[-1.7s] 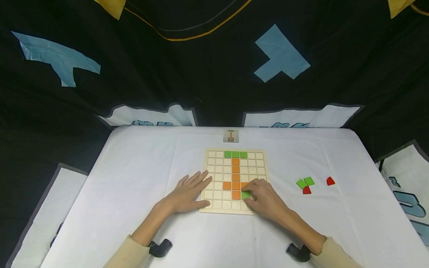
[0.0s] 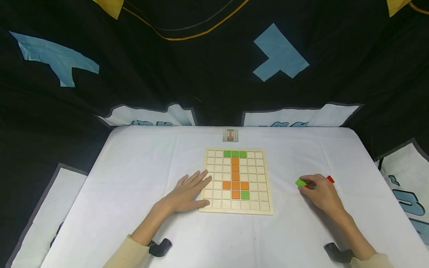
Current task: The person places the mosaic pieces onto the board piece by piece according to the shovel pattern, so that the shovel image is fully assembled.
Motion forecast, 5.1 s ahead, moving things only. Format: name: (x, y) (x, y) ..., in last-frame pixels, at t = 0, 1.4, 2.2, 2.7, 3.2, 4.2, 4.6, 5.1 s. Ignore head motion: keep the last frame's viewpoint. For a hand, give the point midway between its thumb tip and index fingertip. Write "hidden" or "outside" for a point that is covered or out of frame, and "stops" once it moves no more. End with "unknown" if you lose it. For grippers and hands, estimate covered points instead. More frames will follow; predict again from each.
green square mosaic tile: (301, 182) (256, 185) (232, 194) (230, 193) (227, 194) stops
right hand: (294, 183) (248, 185) (226, 194) (223, 193) (220, 194) (220, 194) (223, 190) (251, 182)

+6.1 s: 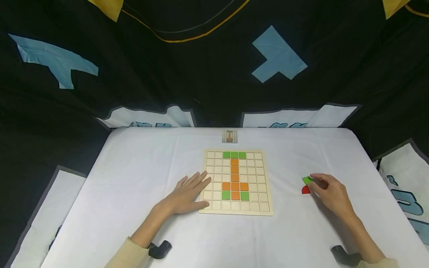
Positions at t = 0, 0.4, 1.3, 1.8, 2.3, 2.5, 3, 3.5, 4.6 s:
green square mosaic tile: (308, 180) (308, 181) (307, 181) (306, 181) (302, 180) (296, 179) (265, 188) (244, 200) (236, 206)
right hand: (304, 180) (302, 181) (300, 181) (298, 180) (295, 179) (288, 178) (258, 186) (236, 199) (228, 205)

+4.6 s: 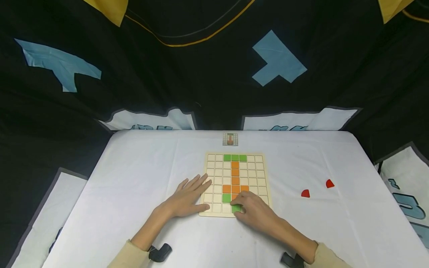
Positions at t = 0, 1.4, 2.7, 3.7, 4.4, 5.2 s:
red quarter-circle mosaic tile: (306, 194) (306, 194) (300, 192) (269, 191) (238, 202) (228, 206)
right hand: (229, 208) (293, 190) (292, 193) (261, 192) (231, 203) (221, 208)

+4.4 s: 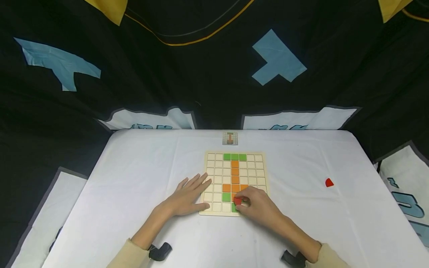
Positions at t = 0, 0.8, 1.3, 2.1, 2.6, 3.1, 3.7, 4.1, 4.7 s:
red quarter-circle mosaic tile: (238, 201) (228, 206) stops
right hand: (231, 202) (221, 207) (222, 207) (221, 207) (221, 207) (221, 206) (221, 206) (240, 195) (307, 182)

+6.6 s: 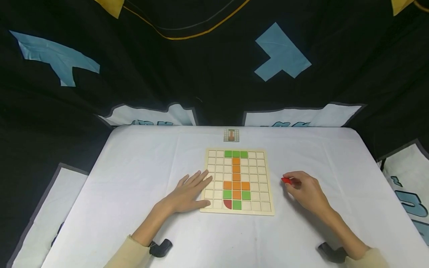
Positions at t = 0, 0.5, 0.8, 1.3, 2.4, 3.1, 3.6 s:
red quarter-circle mosaic tile: (286, 180) (267, 189) (256, 198) (250, 203) (246, 205) stops
right hand: (280, 181) (260, 190) (249, 198) (242, 202) stops

